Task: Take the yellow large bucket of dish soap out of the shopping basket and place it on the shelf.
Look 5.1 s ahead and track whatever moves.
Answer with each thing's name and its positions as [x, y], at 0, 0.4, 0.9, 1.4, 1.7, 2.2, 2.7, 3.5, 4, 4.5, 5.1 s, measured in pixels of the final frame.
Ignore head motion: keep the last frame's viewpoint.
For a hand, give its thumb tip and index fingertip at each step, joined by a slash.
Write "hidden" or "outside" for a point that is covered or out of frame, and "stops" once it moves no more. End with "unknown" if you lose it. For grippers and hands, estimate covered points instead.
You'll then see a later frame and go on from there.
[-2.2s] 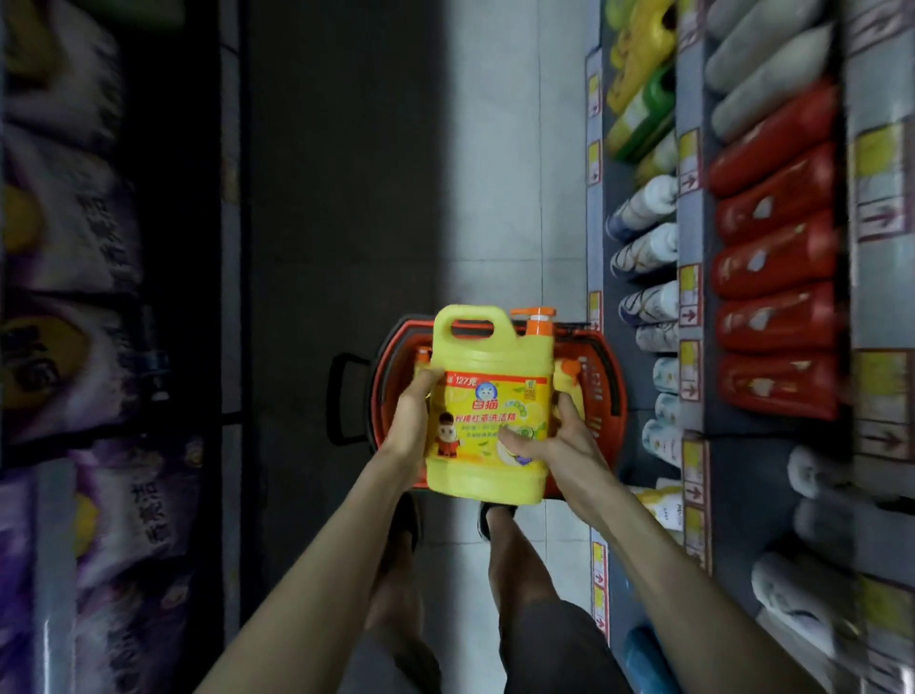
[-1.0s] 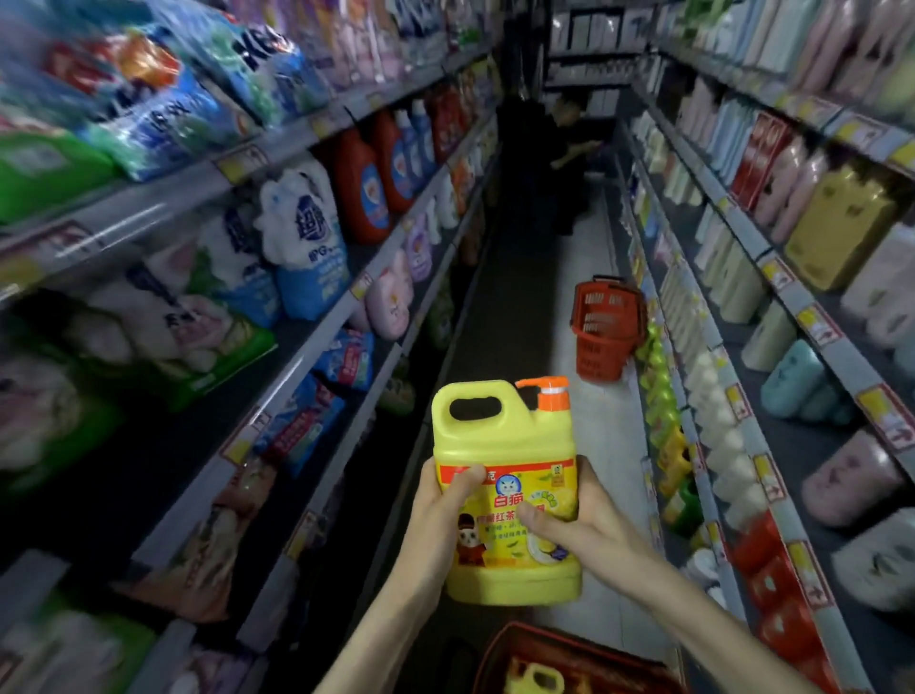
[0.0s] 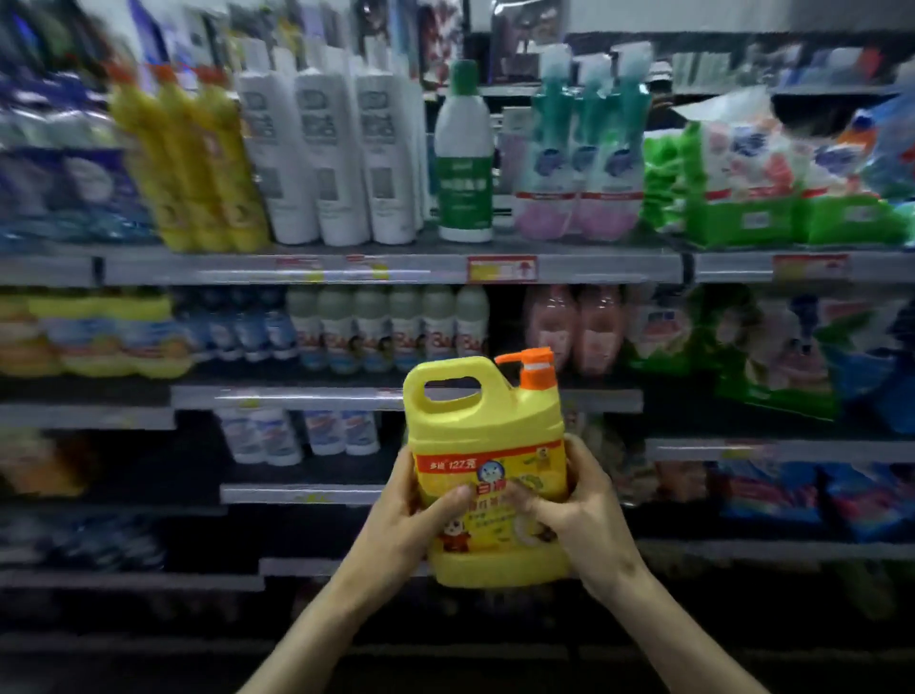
large yellow dish soap jug with orange pump: [489, 471] [139, 488] outside outside outside outside outside outside outside outside outside
left hand: [472, 487]/[456, 444] [92, 518]/[96, 468] outside outside outside outside outside outside outside outside outside
right hand: [508, 487]/[528, 446] [139, 503]/[187, 448] outside outside outside outside outside outside outside outside outside

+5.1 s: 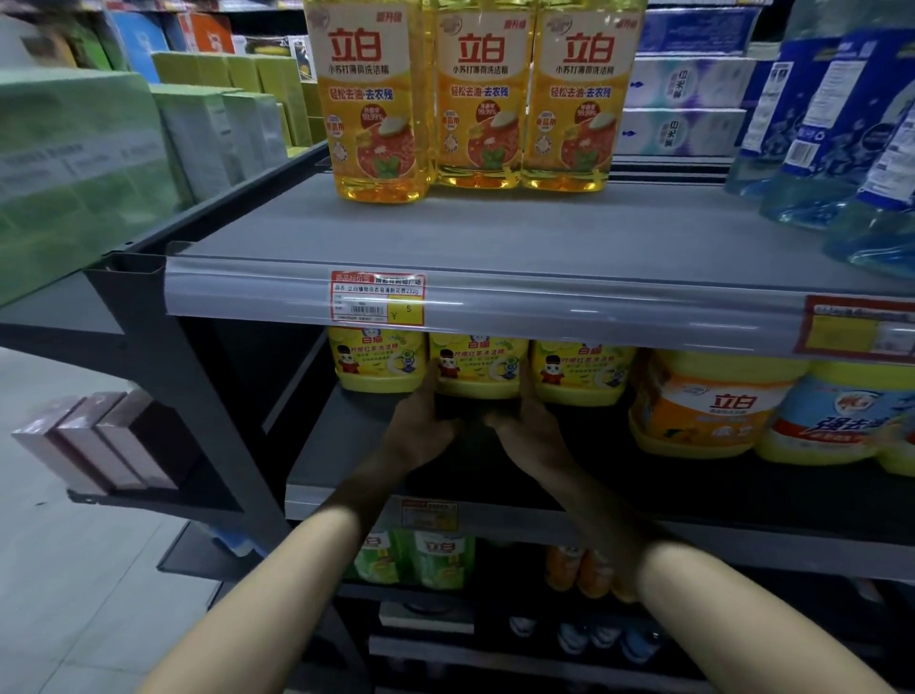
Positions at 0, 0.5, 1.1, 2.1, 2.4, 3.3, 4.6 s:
left hand: [464, 422]/[431, 354] [468, 475]/[472, 443] [685, 588]/[659, 604] outside outside unknown
right hand: [493, 412]/[529, 354] [503, 474]/[522, 433] [754, 607]/[767, 596] outside outside unknown

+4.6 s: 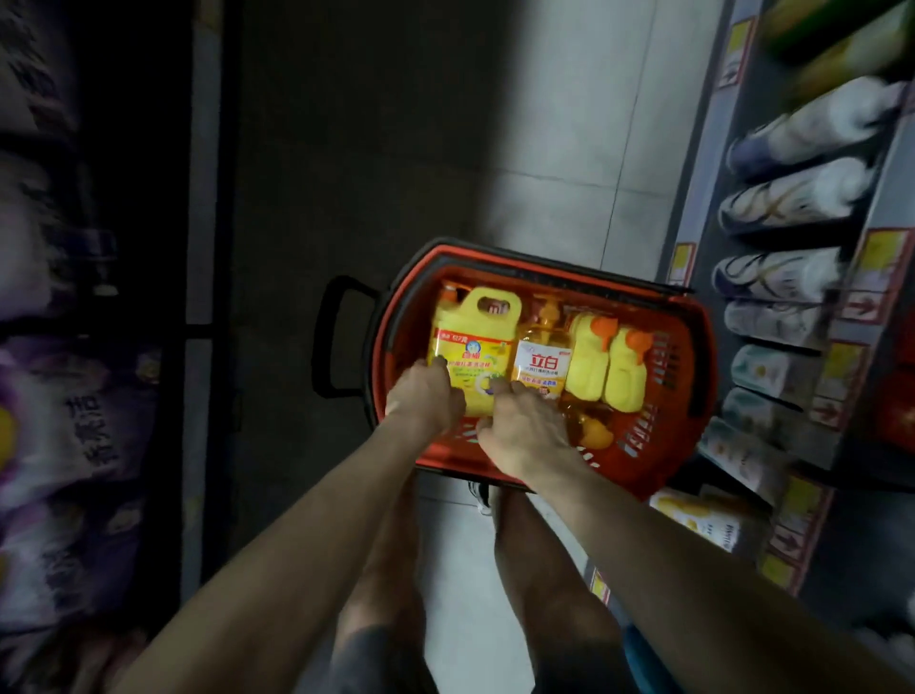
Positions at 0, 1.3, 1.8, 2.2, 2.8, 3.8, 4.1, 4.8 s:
large yellow dish soap jug with orange pump: [475, 348] [475, 357] [494, 388] [494, 417] hidden hidden hidden hidden
left hand: [454, 391]/[439, 372] [496, 376]/[454, 368] [515, 407]/[473, 398] [477, 512]/[463, 426] unknown
right hand: [480, 416]/[494, 381] [488, 385]/[483, 393] [531, 385]/[523, 394] [552, 453]/[529, 400] unknown

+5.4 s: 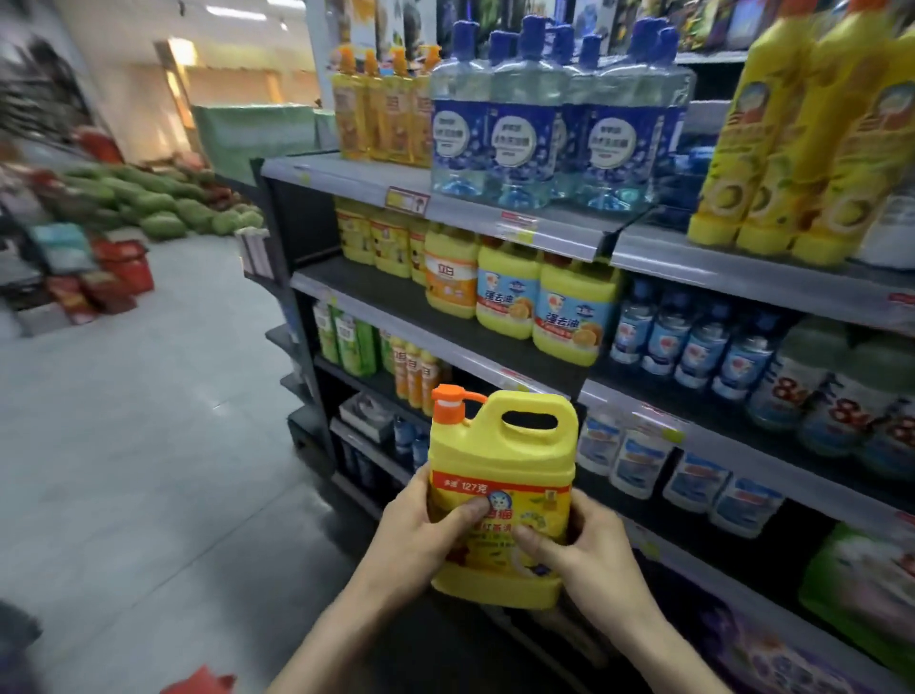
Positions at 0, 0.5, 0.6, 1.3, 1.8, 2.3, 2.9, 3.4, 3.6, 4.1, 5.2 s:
large yellow dish soap jug with orange pump: [502, 498] [394, 356] [375, 346] [295, 270] [306, 239] [307, 230] [300, 224] [313, 229] [318, 228] stops
left hand: [487, 499]/[473, 466] [388, 363]/[371, 353] [372, 355]/[352, 341] [293, 281]/[290, 268] [295, 248]/[297, 233] [299, 241]/[301, 222] [297, 248]/[294, 216] [300, 258]/[308, 231] [312, 256]/[314, 230] [318, 263]/[324, 240] [296, 278]/[318, 277]
right hand: [508, 526]/[522, 485] [403, 387]/[410, 362] [385, 374]/[391, 351] [308, 295]/[319, 277] [325, 275]/[335, 256] [320, 257]/[336, 244] [307, 256]/[340, 245] [316, 275]/[350, 252] [315, 268]/[351, 245] [323, 263]/[352, 240] [304, 288]/[331, 291]

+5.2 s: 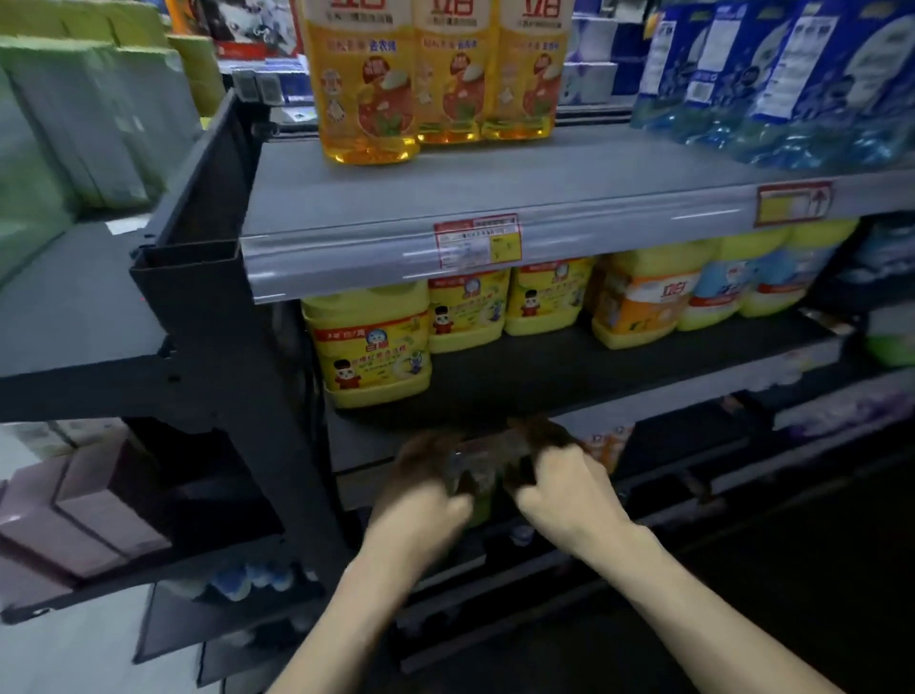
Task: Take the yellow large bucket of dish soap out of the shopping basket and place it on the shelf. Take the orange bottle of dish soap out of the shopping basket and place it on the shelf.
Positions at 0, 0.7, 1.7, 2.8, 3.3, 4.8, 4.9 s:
left hand: [470, 477]/[460, 440] [814, 573]/[790, 555] outside outside outside outside outside
right hand: [510, 477]/[515, 441] [845, 604]/[848, 589] outside outside outside outside outside

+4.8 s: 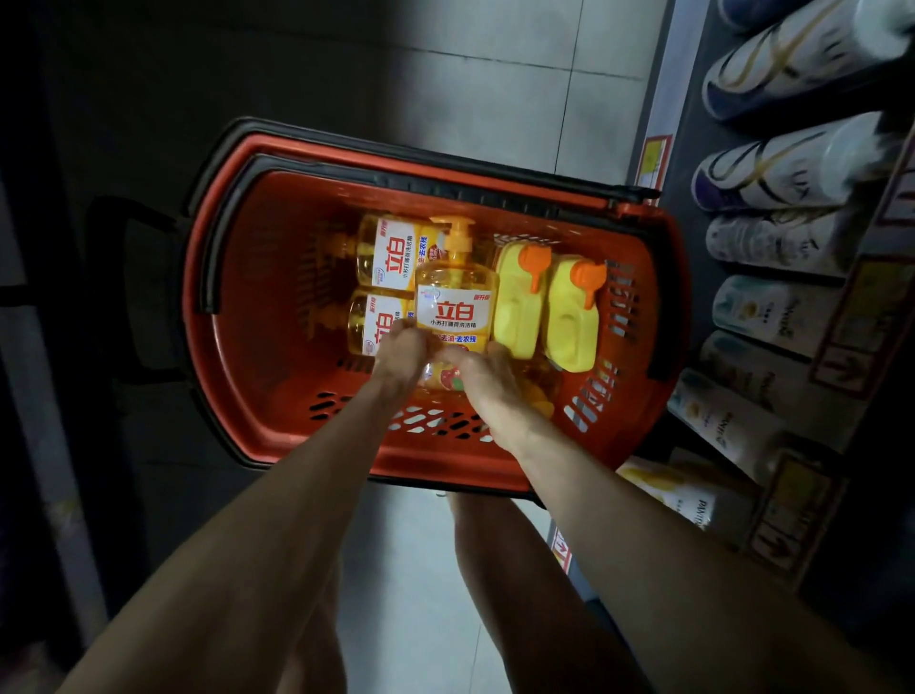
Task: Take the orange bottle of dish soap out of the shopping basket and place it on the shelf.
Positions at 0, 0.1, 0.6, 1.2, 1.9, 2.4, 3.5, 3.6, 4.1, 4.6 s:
orange dish soap pump bottle: [453, 315] [453, 316] [438, 336] [246, 464] hidden hidden hidden hidden hidden hidden
left hand: [428, 340]/[432, 336] [423, 334]/[428, 332] [423, 347]/[439, 351] [121, 519]/[317, 432] unknown
right hand: [425, 348]/[453, 350] [431, 350]/[447, 355] [430, 394]/[473, 374] [269, 637]/[433, 402] unknown

